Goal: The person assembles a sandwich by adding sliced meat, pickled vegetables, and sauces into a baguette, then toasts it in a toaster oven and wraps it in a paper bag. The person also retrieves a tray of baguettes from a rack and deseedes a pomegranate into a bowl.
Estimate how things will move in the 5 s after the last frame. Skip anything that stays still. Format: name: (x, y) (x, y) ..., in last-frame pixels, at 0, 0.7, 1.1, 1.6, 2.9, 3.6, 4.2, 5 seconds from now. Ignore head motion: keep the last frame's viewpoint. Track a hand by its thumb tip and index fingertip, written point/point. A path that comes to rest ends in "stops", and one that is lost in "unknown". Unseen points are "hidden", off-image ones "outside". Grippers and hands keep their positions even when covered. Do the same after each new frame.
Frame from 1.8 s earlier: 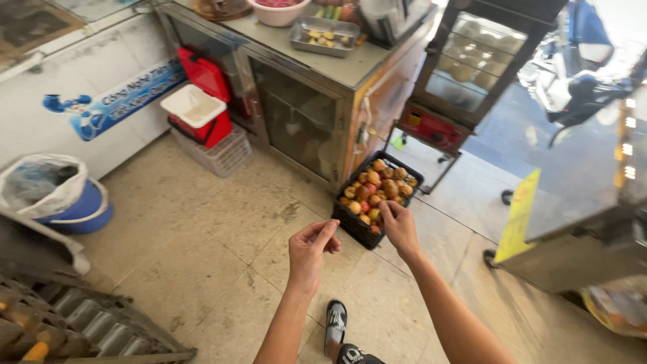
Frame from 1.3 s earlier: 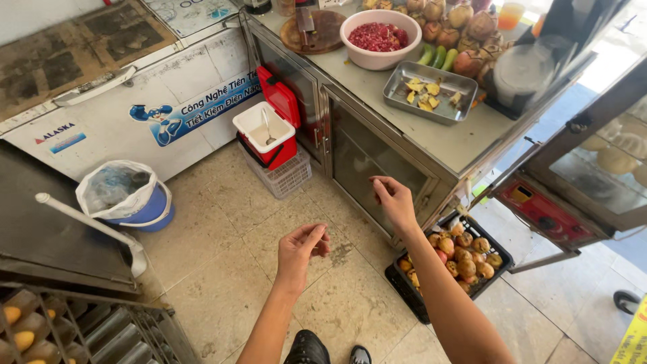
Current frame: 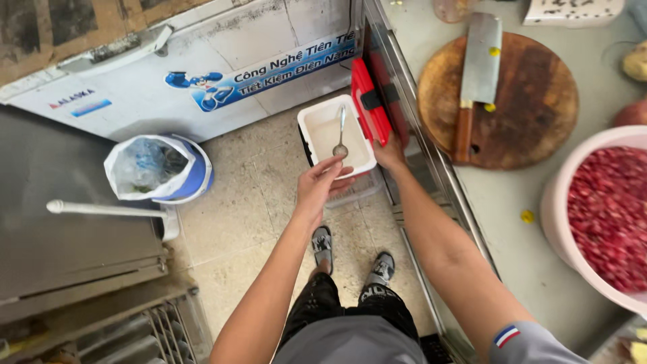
red cooler lid: (370, 99) outside stops
pomegranate piece: outside outside outside outside outside outside outside (638, 224)
left hand: (338, 165)/(343, 158) (393, 142)/(402, 138) (554, 187)/(552, 179) (556, 174)/(560, 171) (547, 186)/(548, 177) (533, 195)/(536, 186) (515, 195)/(514, 184) (510, 199)/(503, 180)
right hand: (374, 138)/(391, 127) (439, 168)/(433, 153) (569, 193)/(587, 173) (575, 185)/(578, 179) (559, 183)/(552, 181) (550, 186)/(541, 184) (536, 185)/(524, 188) (523, 192)/(517, 187)

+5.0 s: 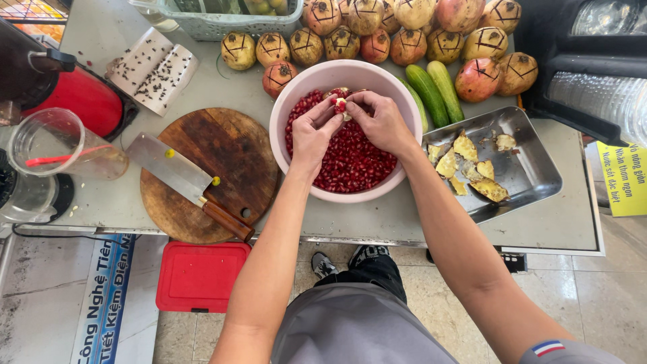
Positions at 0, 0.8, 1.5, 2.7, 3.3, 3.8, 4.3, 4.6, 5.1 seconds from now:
pomegranate piece: (341, 106) (336, 108) (334, 109) (334, 103) (341, 107) (353, 109) (356, 109) (355, 108) (368, 107)
left hand: (340, 115)/(337, 95) (339, 117)/(335, 99) (337, 120)/(331, 93) (333, 110)/(329, 92) (338, 110)/(341, 93) (346, 109)/(352, 95) (351, 110)/(354, 94) (355, 113)/(356, 97) (364, 111)/(367, 94)
right hand: (348, 105)/(348, 101) (345, 107)/(344, 101) (346, 102)/(345, 100) (349, 97)/(343, 97) (356, 98)/(351, 100) (364, 97)/(358, 99) (365, 103)/(364, 103) (363, 106)/(361, 104) (386, 100)/(380, 96)

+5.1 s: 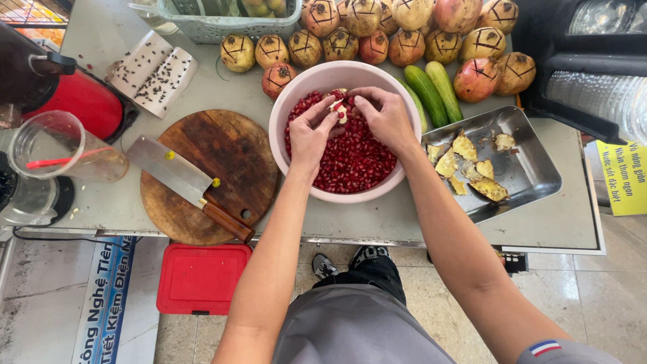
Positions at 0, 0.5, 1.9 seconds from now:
pomegranate piece: (340, 109) (351, 105) (357, 106)
left hand: (337, 113)/(337, 97) (349, 109)/(350, 96) (354, 114)/(354, 101)
right hand: (356, 99)/(350, 97) (360, 104)/(356, 98) (363, 103)/(363, 99)

